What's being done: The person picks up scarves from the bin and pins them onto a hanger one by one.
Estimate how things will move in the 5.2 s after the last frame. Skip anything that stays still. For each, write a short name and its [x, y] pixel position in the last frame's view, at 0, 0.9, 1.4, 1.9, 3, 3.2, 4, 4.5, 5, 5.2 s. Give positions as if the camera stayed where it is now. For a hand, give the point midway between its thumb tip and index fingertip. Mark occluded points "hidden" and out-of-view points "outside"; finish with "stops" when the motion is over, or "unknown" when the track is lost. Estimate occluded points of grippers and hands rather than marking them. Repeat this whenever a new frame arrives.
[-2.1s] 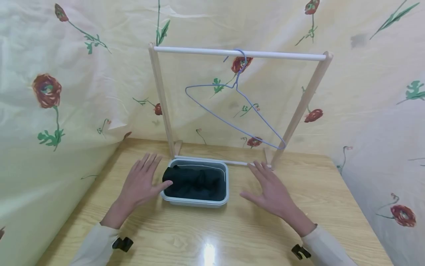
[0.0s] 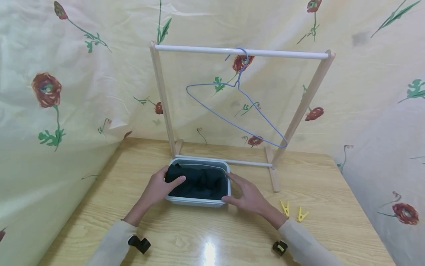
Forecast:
dark green scarf: [197, 181] [198, 181] [198, 182] [199, 182] [199, 181] [198, 180] [194, 175] [190, 171] [187, 166] [187, 164]
left hand: [187, 175] [191, 181] [189, 185] [192, 181] [192, 183] [193, 181] [191, 168] [188, 158] [187, 149] [187, 145]

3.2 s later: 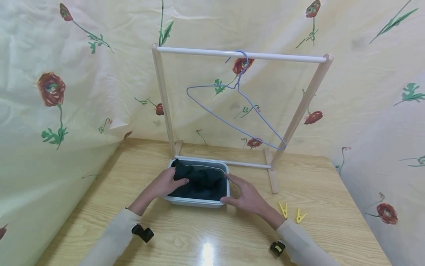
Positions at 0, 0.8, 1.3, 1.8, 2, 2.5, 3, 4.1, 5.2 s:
dark green scarf: [198, 180] [194, 176] [190, 171] [187, 166] [187, 164] [186, 158] [188, 150] [193, 138] [195, 144]
left hand: [193, 181] [190, 168] [188, 159] [188, 149] [187, 145] [187, 137] [186, 126] [190, 112] [191, 117]

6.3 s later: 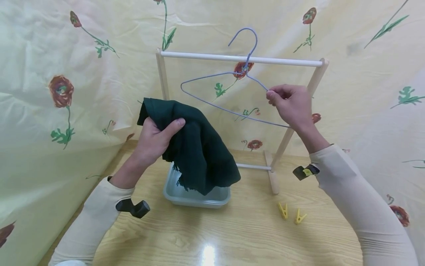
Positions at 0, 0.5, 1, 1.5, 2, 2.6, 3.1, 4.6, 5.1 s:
dark green scarf: [193, 145] [194, 142] [197, 139] [201, 134] [206, 126] [208, 120] [211, 125] [206, 136] [199, 144]
blue wire hanger: [240, 87] [237, 104] [234, 118] [229, 130] [224, 138] [218, 147] [219, 150] [220, 150] [223, 146]
left hand: [189, 120] [190, 118] [192, 113] [198, 106] [203, 97] [204, 88] [208, 95] [199, 110] [195, 121]
right hand: [274, 93] [271, 110] [266, 124] [260, 134] [257, 142] [256, 151] [257, 153] [257, 153] [256, 148]

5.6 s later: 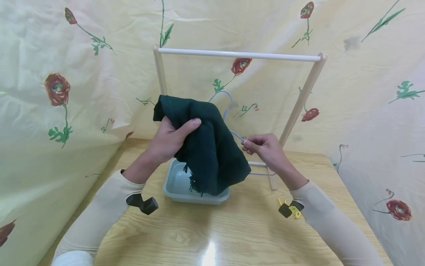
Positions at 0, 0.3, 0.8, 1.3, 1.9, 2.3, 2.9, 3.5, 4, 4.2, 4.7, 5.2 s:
dark green scarf: [204, 143] [213, 145] [212, 146] [216, 151] [216, 155] [217, 160] [214, 161] [214, 161] [215, 160] [215, 160] [215, 160] [217, 163]
blue wire hanger: [218, 139] [219, 131] [220, 123] [221, 120] [221, 119] [222, 120] stops
left hand: [206, 119] [212, 119] [208, 120] [206, 125] [198, 130] [197, 133] [192, 141] [187, 136] [180, 134] [177, 138] [172, 139] [170, 140]
right hand: [250, 143] [250, 137] [253, 128] [256, 125] stops

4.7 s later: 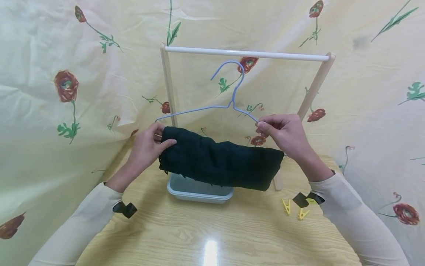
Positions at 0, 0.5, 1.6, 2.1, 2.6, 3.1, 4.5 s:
dark green scarf: [220, 160] [221, 163] [217, 165] [214, 163] [213, 162] [213, 164] [213, 167]
blue wire hanger: [229, 120] [229, 121] [221, 121] [217, 121] [215, 120] [215, 121] [212, 125]
left hand: [177, 137] [175, 138] [254, 155] [250, 148] [249, 141] [254, 148] [255, 157]
right hand: [264, 124] [263, 124] [258, 125] [255, 127] [253, 128] [252, 127] [251, 131]

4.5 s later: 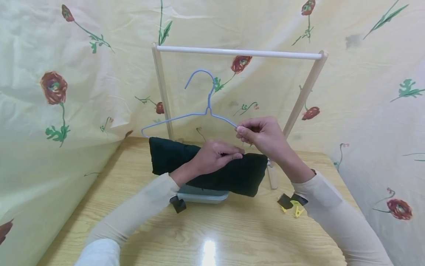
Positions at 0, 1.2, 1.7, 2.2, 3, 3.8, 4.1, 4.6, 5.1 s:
dark green scarf: [207, 168] [212, 170] [211, 169] [209, 172] [211, 171] [214, 171] [215, 171] [216, 171] [219, 169]
blue wire hanger: [206, 126] [209, 126] [210, 126] [206, 130] [210, 129] [211, 128] [212, 127] [214, 128] [217, 127]
left hand: [249, 157] [248, 160] [246, 159] [244, 153] [252, 162] [254, 162] [249, 161] [237, 161] [224, 156]

